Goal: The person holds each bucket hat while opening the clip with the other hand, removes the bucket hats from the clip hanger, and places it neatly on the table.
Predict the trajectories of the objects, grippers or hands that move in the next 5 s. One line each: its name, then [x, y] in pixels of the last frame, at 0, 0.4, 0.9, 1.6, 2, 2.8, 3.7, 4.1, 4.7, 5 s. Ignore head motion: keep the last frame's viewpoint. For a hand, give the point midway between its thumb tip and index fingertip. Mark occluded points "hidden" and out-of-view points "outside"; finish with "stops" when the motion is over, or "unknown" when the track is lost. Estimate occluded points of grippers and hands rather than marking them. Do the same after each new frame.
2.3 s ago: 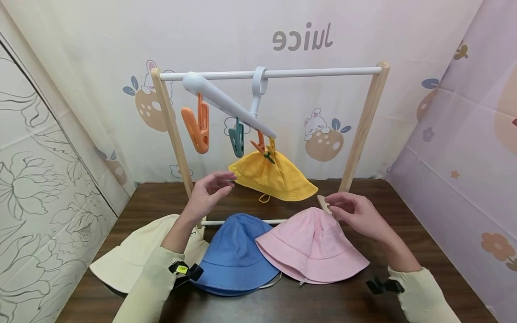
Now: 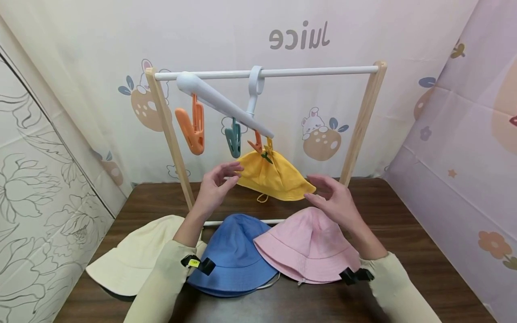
left hand: [246, 170] [249, 169] [249, 168] [251, 167] [252, 166] [255, 164] stops
right hand: [315, 186] [310, 183] [307, 180] [304, 176] [303, 173] [298, 171] [294, 170] [291, 169] stops

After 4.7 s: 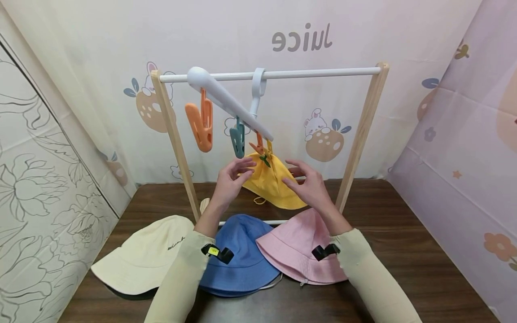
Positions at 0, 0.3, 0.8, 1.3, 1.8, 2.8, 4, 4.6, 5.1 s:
yellow bucket hat: [271, 181] [272, 183] [273, 186] [273, 187] [273, 188] [273, 190] stops
white clip hanger with colored clips: [242, 112] [242, 112] [242, 112] [242, 112] [242, 112] [242, 112] [232, 111] stops
left hand: [260, 165] [261, 165] [263, 164] [264, 164] [265, 163] [267, 161] [276, 156] stops
right hand: [292, 170] [291, 171] [289, 174] [289, 177] [289, 178] [290, 181] stops

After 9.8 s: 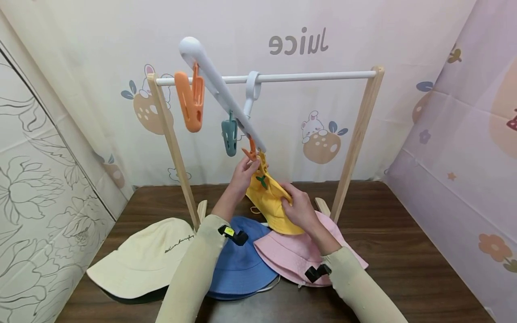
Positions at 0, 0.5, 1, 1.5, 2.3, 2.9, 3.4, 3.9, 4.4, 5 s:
white clip hanger with colored clips: [235, 109] [231, 111] [227, 113] [226, 113] [227, 115] [226, 118] stops
left hand: [268, 155] [269, 156] [271, 157] [273, 157] [275, 159] [277, 157] stops

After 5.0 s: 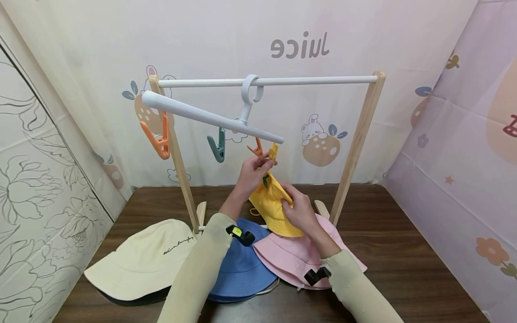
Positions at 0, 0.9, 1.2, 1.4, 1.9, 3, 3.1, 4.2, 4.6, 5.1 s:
yellow bucket hat: [273, 204] [274, 205] [274, 205] [274, 204] [272, 202] [271, 200] [271, 200] [277, 202] [281, 205] [289, 209]
white clip hanger with colored clips: [229, 123] [258, 130] stops
left hand: [281, 157] [280, 163] [277, 164] [275, 165] [269, 166] [255, 167] [254, 168] [247, 180] [245, 186] [241, 195]
right hand: [287, 193] [287, 194] [288, 193] [288, 192] [289, 192] [293, 189] [293, 189] [301, 191] [306, 194] [318, 199]

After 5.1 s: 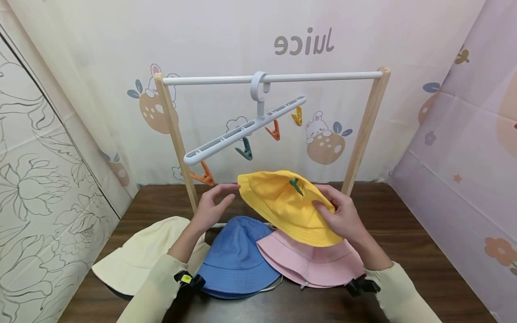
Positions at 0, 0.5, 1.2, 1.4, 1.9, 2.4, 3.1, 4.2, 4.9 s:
yellow bucket hat: [291, 207] [301, 211] [312, 216] [318, 217] [329, 220] [337, 222] [349, 231] [355, 243] [353, 242]
left hand: [243, 192] [239, 198] [234, 204] [233, 209] [229, 215] [222, 213] [208, 212] [199, 214] [196, 213]
right hand: [321, 197] [333, 202] [348, 205] [353, 206] [366, 210] [375, 212] [387, 218] [389, 227] [384, 230]

